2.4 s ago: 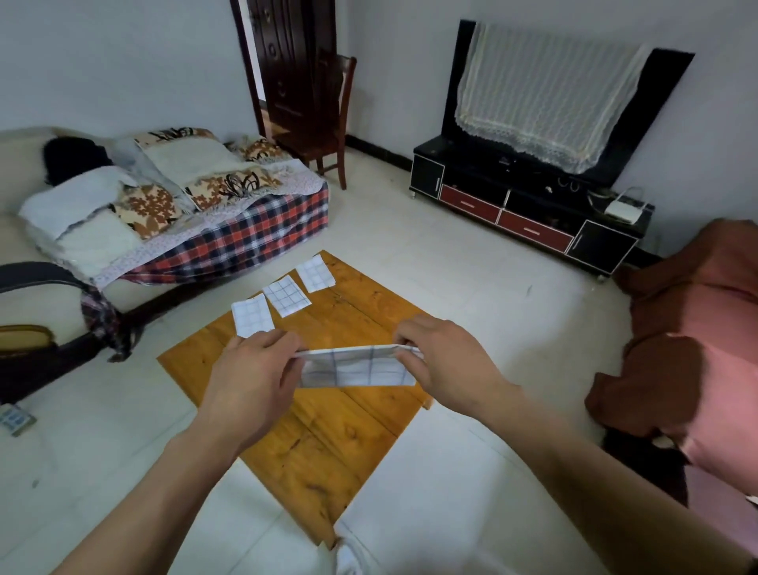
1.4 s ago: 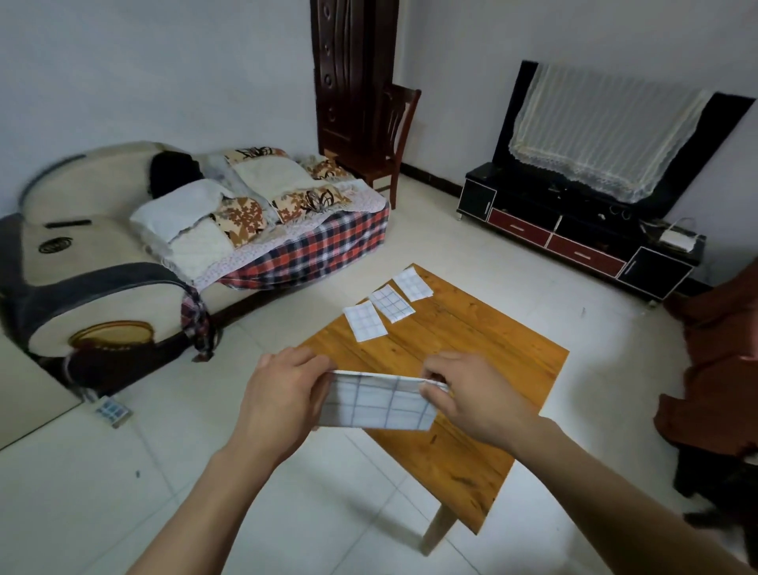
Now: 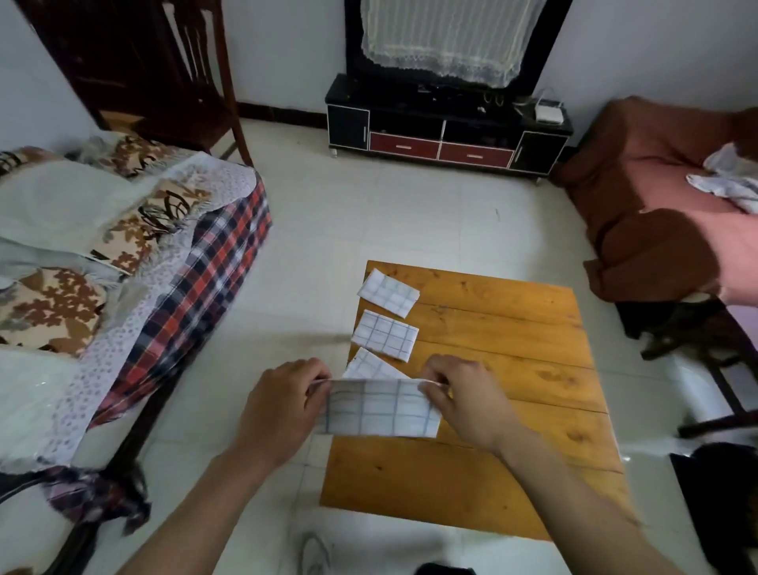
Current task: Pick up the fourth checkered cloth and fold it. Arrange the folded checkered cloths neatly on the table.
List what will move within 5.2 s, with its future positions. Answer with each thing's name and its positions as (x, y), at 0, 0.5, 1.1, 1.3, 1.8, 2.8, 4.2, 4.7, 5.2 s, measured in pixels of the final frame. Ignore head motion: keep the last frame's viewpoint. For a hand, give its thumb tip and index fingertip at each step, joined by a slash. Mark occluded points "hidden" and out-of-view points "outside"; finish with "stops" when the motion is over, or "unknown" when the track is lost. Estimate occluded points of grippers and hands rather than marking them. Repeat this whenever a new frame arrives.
folded white checkered cloth: (378, 408) (367, 436) (383, 454) stops
folded white checkered cloth: (372, 369) (372, 369) (372, 369) (372, 369) (372, 369) (372, 369) (372, 369) (376, 384) (390, 388)
left hand: (331, 384)/(326, 388) (333, 397)/(332, 403) (352, 417)/(351, 410) (348, 407)/(348, 401) (373, 323)/(372, 314) (365, 325)/(381, 318) (357, 358)/(372, 361) (340, 375)/(374, 389) (366, 401)/(398, 397)
right hand: (424, 383)/(429, 392) (410, 415)/(405, 416) (419, 434)/(421, 425) (418, 417)/(421, 407) (429, 330)/(433, 316) (398, 391)/(436, 397) (354, 414)/(377, 429) (366, 428)/(388, 441) (369, 429)/(396, 438)

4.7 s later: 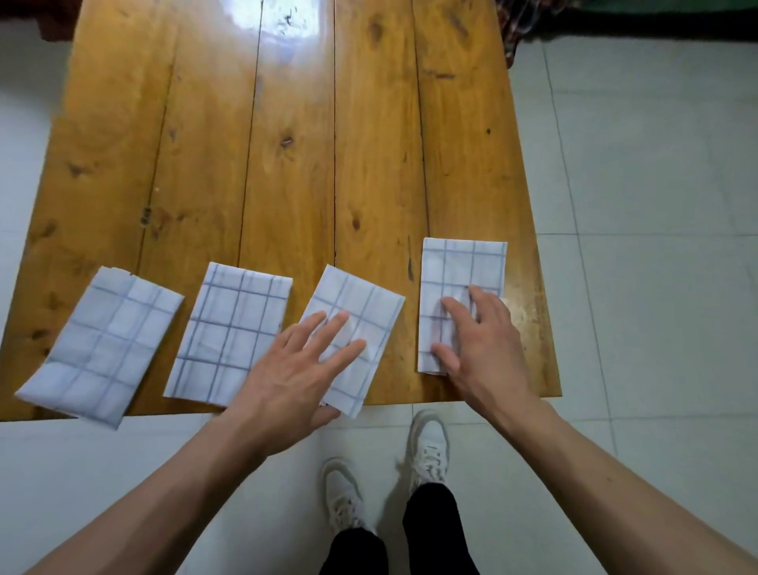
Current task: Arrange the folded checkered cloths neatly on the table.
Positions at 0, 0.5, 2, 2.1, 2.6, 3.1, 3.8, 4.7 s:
folded white checkered cloth: (346, 338) (352, 308) (359, 300) stops
folded white checkered cloth: (230, 334) (230, 334) (230, 334) (230, 334) (230, 334) (240, 333) (243, 326) (259, 307)
left hand: (339, 419)/(358, 340) (385, 351)/(371, 287) (344, 343)/(326, 292) (309, 347)/(296, 301) (230, 396)/(221, 340) (238, 400)/(234, 346) (252, 398)/(239, 339) (276, 370)/(265, 320)
right hand: (433, 342)/(445, 299) (431, 337)/(438, 286) (398, 306)/(402, 258) (381, 306)/(384, 258) (304, 365)/(309, 314) (320, 359)/(326, 307) (331, 357)/(334, 307) (329, 353)/(335, 301)

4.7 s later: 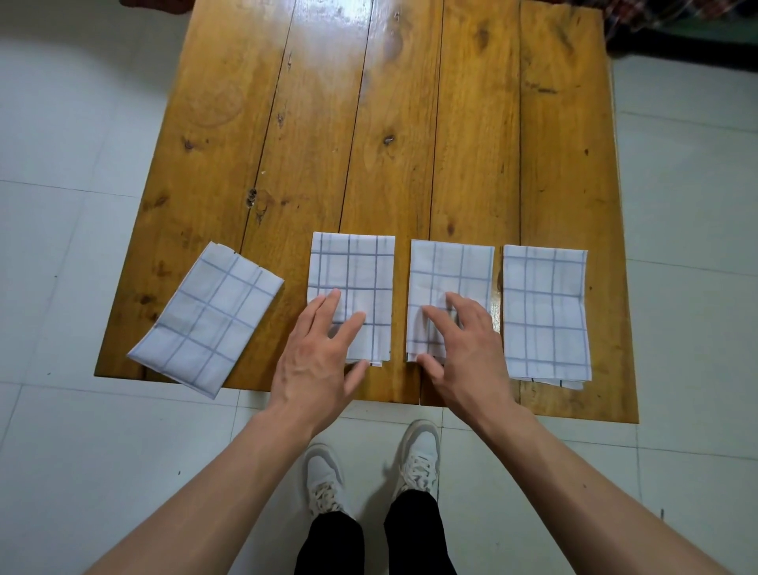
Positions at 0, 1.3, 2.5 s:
folded white checkered cloth: (207, 320) (223, 308) (254, 286)
left hand: (366, 362)/(359, 312) (192, 378)/(208, 335) (286, 340)/(269, 287)
right hand: (418, 352)/(428, 302) (318, 346)/(322, 296) (314, 343)/(327, 283)

